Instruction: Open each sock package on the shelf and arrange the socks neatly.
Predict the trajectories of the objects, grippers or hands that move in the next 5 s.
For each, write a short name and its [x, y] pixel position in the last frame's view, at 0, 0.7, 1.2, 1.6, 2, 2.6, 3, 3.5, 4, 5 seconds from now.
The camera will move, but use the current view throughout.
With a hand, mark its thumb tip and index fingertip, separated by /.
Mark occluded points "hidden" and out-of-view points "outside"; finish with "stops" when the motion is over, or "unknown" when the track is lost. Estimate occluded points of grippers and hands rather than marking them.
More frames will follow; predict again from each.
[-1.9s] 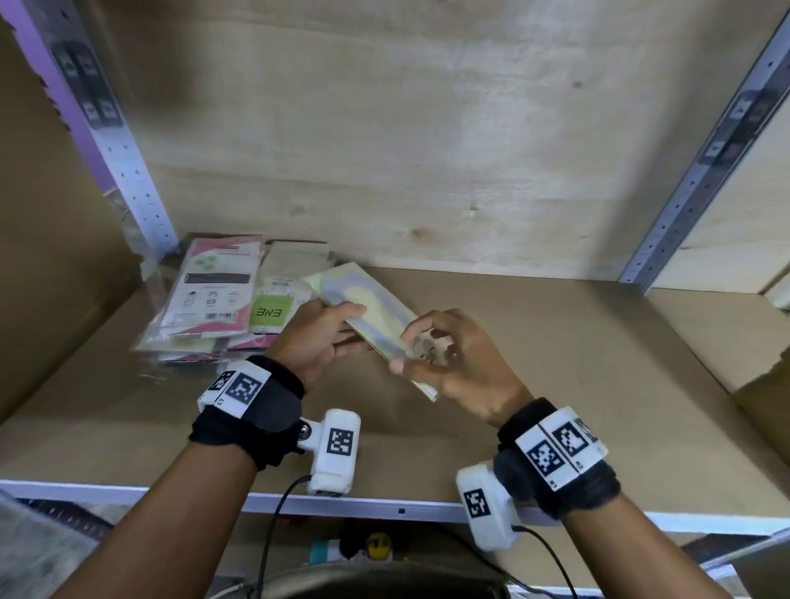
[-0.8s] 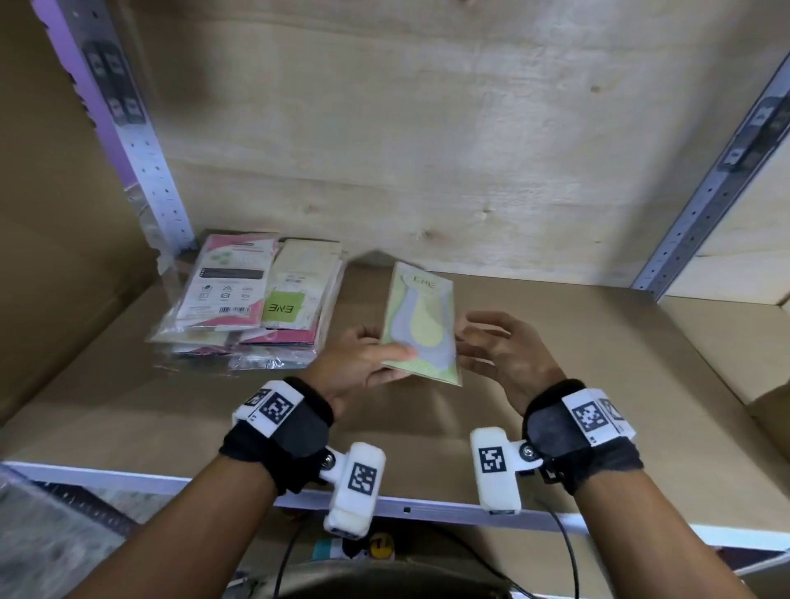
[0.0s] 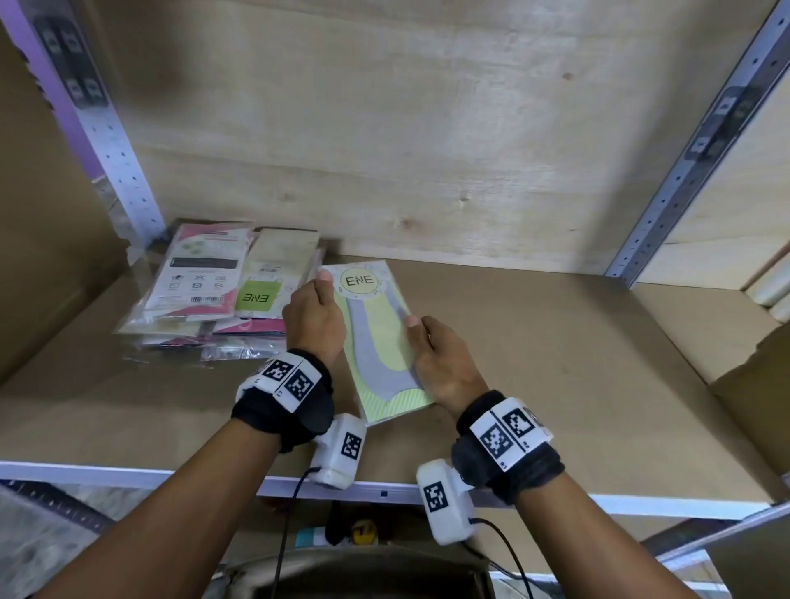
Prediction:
green package of gray liner socks: [374, 338] [401, 311] [409, 339] [415, 341] [493, 330] [585, 318] stops
green package of white liner socks: [274, 272] [274, 272] [274, 272] [274, 272] [274, 272] [274, 272] [274, 272] [274, 272] [273, 267] [395, 298]
left hand: [319, 266]/[333, 304] [362, 275]/[367, 319] [384, 333]/[367, 310] [395, 341]/[379, 326] [479, 334]/[462, 320] [576, 327]/[560, 316] [578, 318]/[565, 308] [326, 283]/[328, 301] [197, 272]/[204, 285] [384, 294]/[388, 285]
right hand: [407, 313]/[419, 348] [439, 300]/[424, 324] [457, 336]/[463, 336] [448, 345]/[446, 339] [518, 343]/[519, 332] [607, 333]/[610, 324] [614, 324]/[611, 315] [424, 328]/[421, 331] [252, 296]/[319, 278] [466, 264]/[438, 287]

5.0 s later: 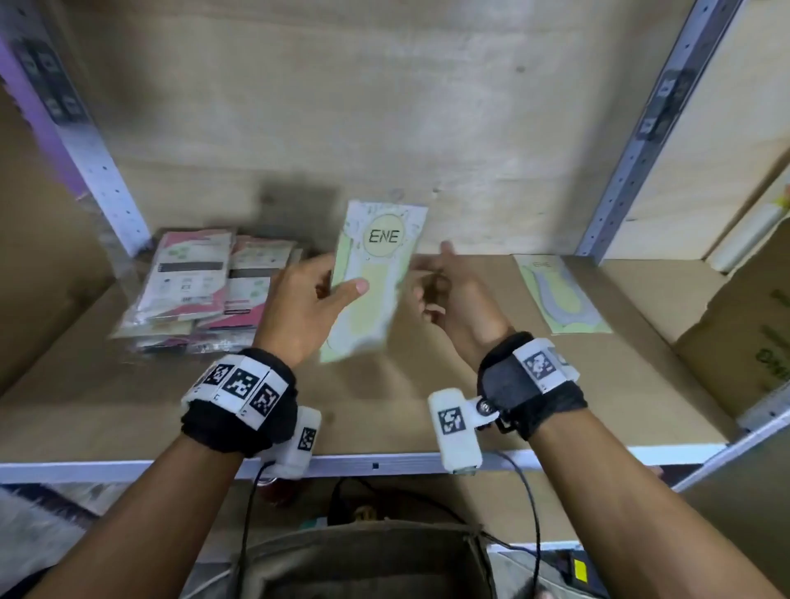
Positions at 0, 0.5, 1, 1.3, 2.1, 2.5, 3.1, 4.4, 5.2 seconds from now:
green package of white liner socks: [373, 282] [392, 315] [385, 316] [373, 340] [404, 313] [387, 296] [466, 297] [560, 292] [561, 294]
left hand: [362, 279]/[365, 270] [347, 271]/[354, 292] [335, 269]/[348, 284] [333, 264]/[343, 296] [367, 286]/[354, 329] [345, 280]/[360, 310] [449, 335]/[444, 315] [561, 326]/[549, 305] [356, 283]/[352, 296]
right hand: [436, 246]/[412, 270] [416, 285]/[424, 324] [416, 286]/[402, 293] [403, 300]/[398, 333] [438, 282]/[422, 309] [411, 315]/[405, 320] [490, 326]/[489, 313] [593, 323]/[597, 311] [440, 319]/[432, 316]

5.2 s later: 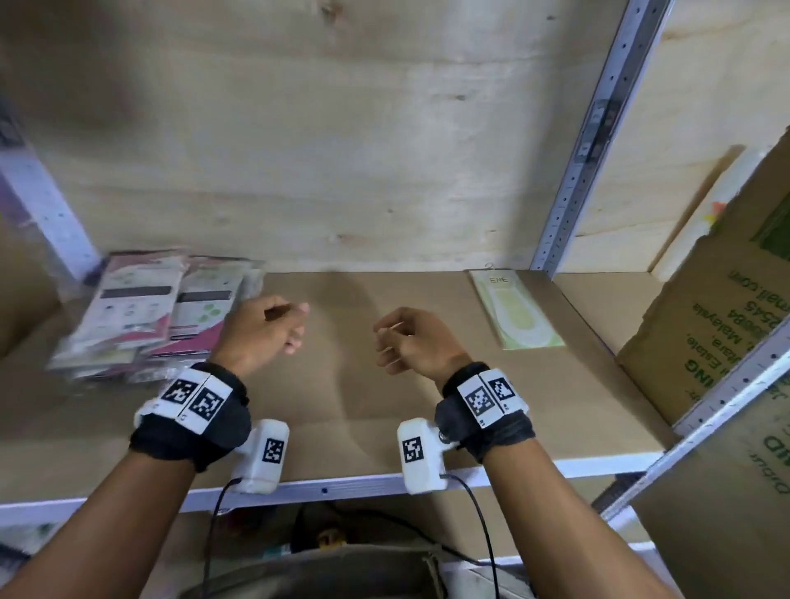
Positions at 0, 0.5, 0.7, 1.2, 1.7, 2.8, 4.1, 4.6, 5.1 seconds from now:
pink package of black stockings: [201, 304] [209, 303] [214, 306] [313, 328] [334, 309] [368, 364] [355, 334] [354, 328] [359, 321]
left hand: [304, 305]/[300, 318] [141, 305]/[140, 321] [156, 305]/[155, 321] [266, 350]/[278, 309] [314, 302]/[314, 289] [295, 286]/[314, 322] [319, 309]/[338, 341] [315, 301]/[345, 324] [314, 310]/[334, 327]
right hand: [387, 339]/[380, 336] [186, 313]/[228, 323] [205, 330]/[221, 328] [318, 313]/[313, 308] [377, 285]/[364, 305] [370, 331]/[384, 353] [385, 312]/[381, 325] [384, 301]/[380, 323] [373, 307]/[376, 328]

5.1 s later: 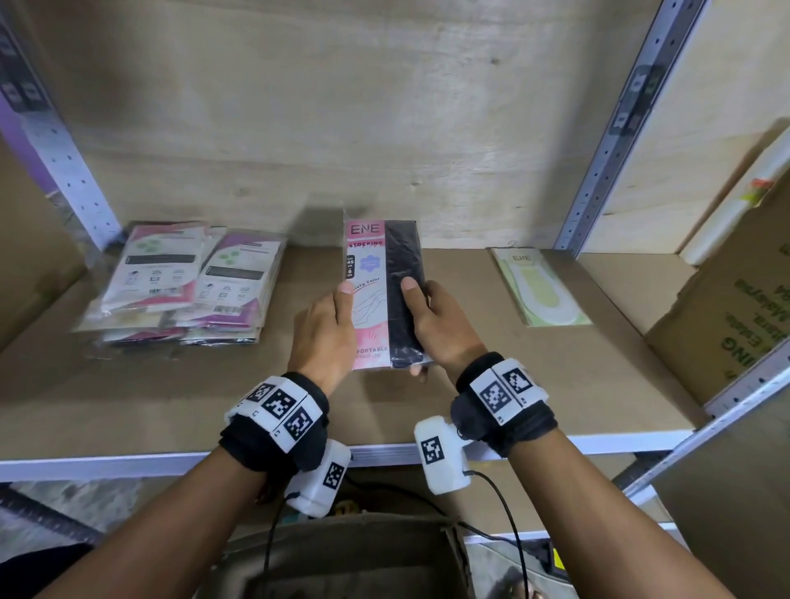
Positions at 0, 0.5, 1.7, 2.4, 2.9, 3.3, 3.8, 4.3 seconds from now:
pink package of black stockings: [386, 293] [380, 282] [443, 302] [464, 293] stops
purple package of beige stockings: [233, 279] [233, 279] [233, 279] [233, 279] [233, 279] [231, 280] [274, 286] [327, 313]
left hand: [343, 278]/[361, 298] [366, 279]/[365, 297] [435, 336]/[430, 319] [440, 311]/[424, 294] [251, 277]/[253, 285] [189, 271]/[188, 284] [243, 266]/[250, 277] [319, 295]/[325, 292]
right hand: [404, 277]/[404, 300] [405, 312]/[419, 296] [466, 323]/[474, 325] [487, 303]/[491, 302] [334, 297]/[335, 300] [231, 314]/[258, 316] [316, 304]/[324, 292] [363, 298]/[371, 293]

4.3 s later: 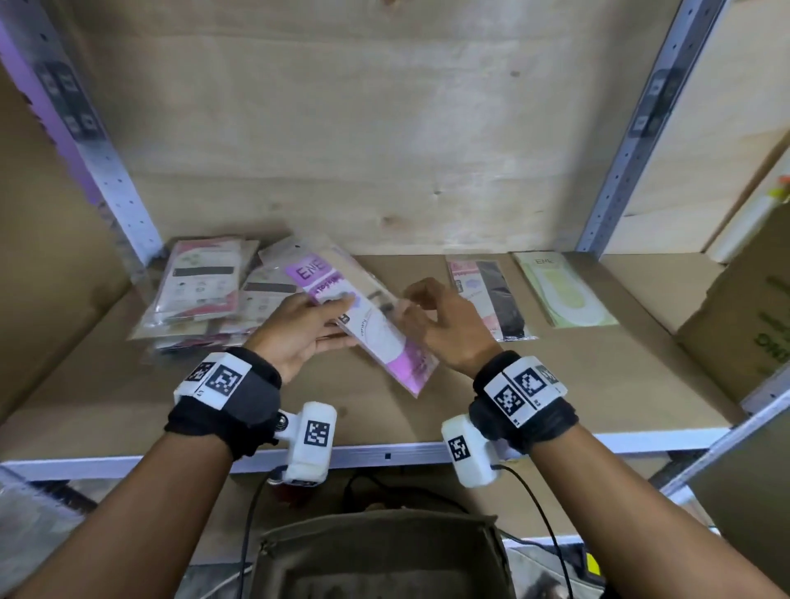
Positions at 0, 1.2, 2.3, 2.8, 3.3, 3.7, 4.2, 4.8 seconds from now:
purple package of beige stockings: [362, 317] [394, 350] [398, 344] [389, 344] [395, 309] [390, 303] [406, 323] [404, 348]
left hand: [355, 300]/[359, 298] [316, 251]/[308, 301] [320, 259]/[326, 284] [310, 249]/[314, 277] [370, 278]/[390, 311] [357, 274]/[380, 310] [384, 314]/[381, 332] [386, 339]/[378, 349]
right hand: [398, 302]/[403, 297] [415, 318]/[415, 332] [422, 315]/[426, 328] [413, 317]/[410, 327] [424, 303]/[425, 312] [420, 288]/[424, 315] [433, 301]/[438, 325] [422, 339]/[429, 332]

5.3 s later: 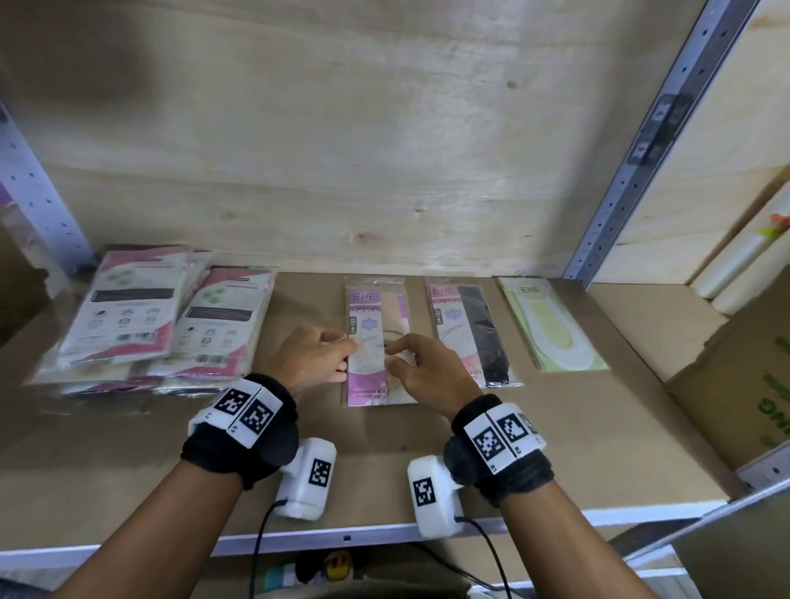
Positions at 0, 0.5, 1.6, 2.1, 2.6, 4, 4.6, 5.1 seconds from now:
purple package of beige stockings: [378, 341] [378, 334] [373, 315] stops
pink package of black stockings: [217, 322] [217, 322] [228, 330] [258, 304] [337, 359] [338, 394] [334, 391] [347, 342]
left hand: [358, 340]/[352, 342] [352, 328]/[349, 329] [195, 325]/[196, 336] [276, 292]/[309, 318] [319, 349]/[326, 348] [281, 310]/[297, 339] [220, 292]/[252, 342] [312, 328]/[337, 354]
right hand: [388, 357]/[387, 350] [388, 343]/[385, 343] [247, 351]/[269, 350] [320, 362]/[324, 345] [373, 341]/[378, 342] [383, 374]/[373, 378] [384, 371]/[371, 374] [379, 348]/[374, 354]

